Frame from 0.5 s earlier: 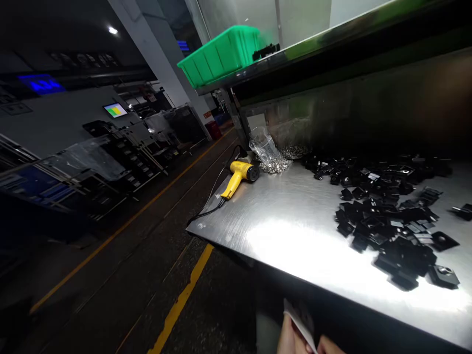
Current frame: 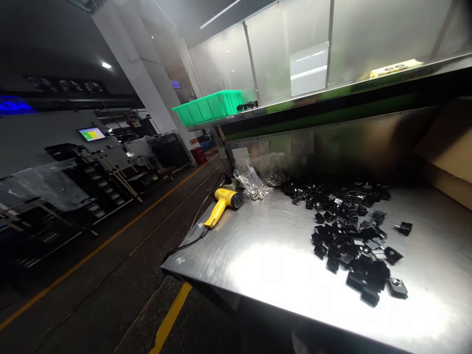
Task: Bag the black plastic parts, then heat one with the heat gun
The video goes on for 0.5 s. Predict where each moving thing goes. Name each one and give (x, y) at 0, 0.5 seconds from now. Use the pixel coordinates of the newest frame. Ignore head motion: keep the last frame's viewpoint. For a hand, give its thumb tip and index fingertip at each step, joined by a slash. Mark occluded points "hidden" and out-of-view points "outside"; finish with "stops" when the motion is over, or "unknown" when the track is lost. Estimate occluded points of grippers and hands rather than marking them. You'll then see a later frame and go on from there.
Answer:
left hand: (274, 296)/(280, 296) (290, 320)/(296, 325)

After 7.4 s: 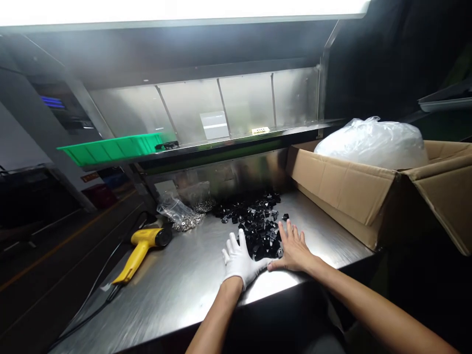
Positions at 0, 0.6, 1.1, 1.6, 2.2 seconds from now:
pile of black plastic parts: (258, 226) (257, 203) (257, 202) (257, 207) (255, 207)
left hand: (267, 260)/(239, 230) (264, 207)/(251, 196) (253, 202)/(236, 191) (240, 205)/(225, 202) (230, 198)/(219, 199)
right hand: (271, 267)/(280, 223) (267, 209)/(274, 189) (271, 193)/(280, 184) (270, 191)/(281, 188) (269, 213)/(278, 199)

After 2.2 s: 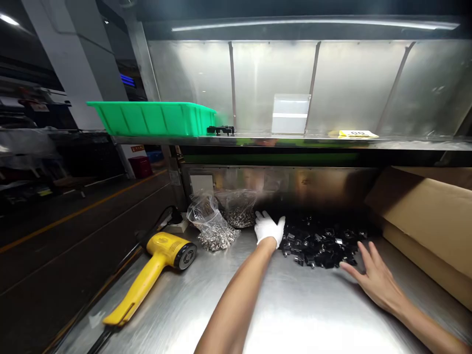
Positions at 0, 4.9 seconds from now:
pile of black plastic parts: (317, 241) (309, 253)
left hand: (282, 217)/(263, 212) (159, 289)/(150, 278)

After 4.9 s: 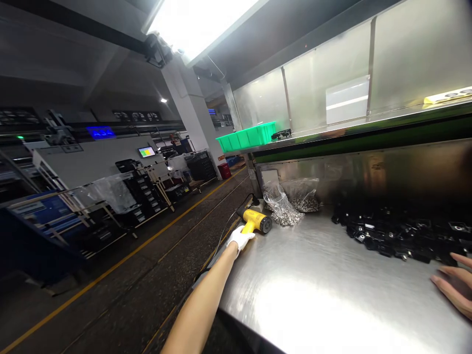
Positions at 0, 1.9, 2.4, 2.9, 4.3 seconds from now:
yellow heat gun: (254, 221) (37, 237) (240, 250) (240, 224) hidden
left hand: (254, 235)/(248, 229) (117, 249)/(110, 245) (220, 276)/(217, 263) (177, 292)/(184, 290) (155, 219)/(160, 226)

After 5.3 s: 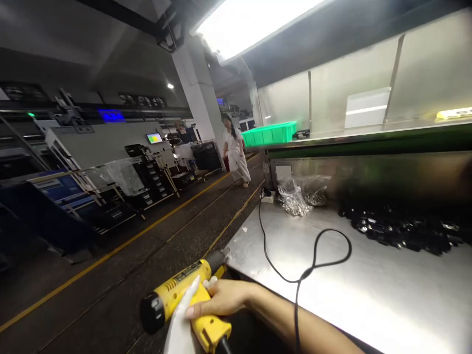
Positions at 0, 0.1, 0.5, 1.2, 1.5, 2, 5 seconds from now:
yellow heat gun: (186, 290) (178, 300) (152, 280) (428, 203) (457, 204) (445, 173) outside
right hand: (192, 309)/(201, 310) (210, 296)/(213, 318) outside (403, 217)/(382, 204) (420, 200)/(404, 192) (402, 188)/(423, 185) outside

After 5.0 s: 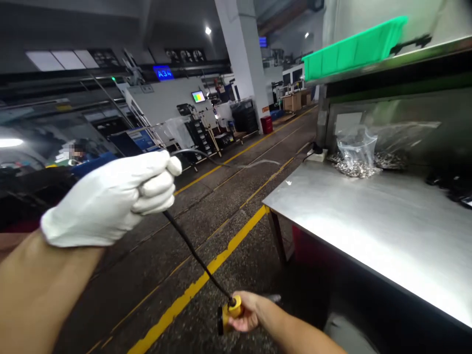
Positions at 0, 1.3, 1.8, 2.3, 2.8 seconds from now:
yellow heat gun: (232, 315) (236, 289) (249, 281) (254, 251) (241, 288)
left hand: (158, 165)/(178, 175) (217, 205)/(223, 207) (228, 195)/(229, 196) (213, 191)/(208, 192) (206, 202)/(209, 206)
right hand: (230, 302)/(229, 313) (200, 167)/(201, 171) (214, 144)/(211, 153) (240, 149)/(233, 154) (238, 165)/(233, 169)

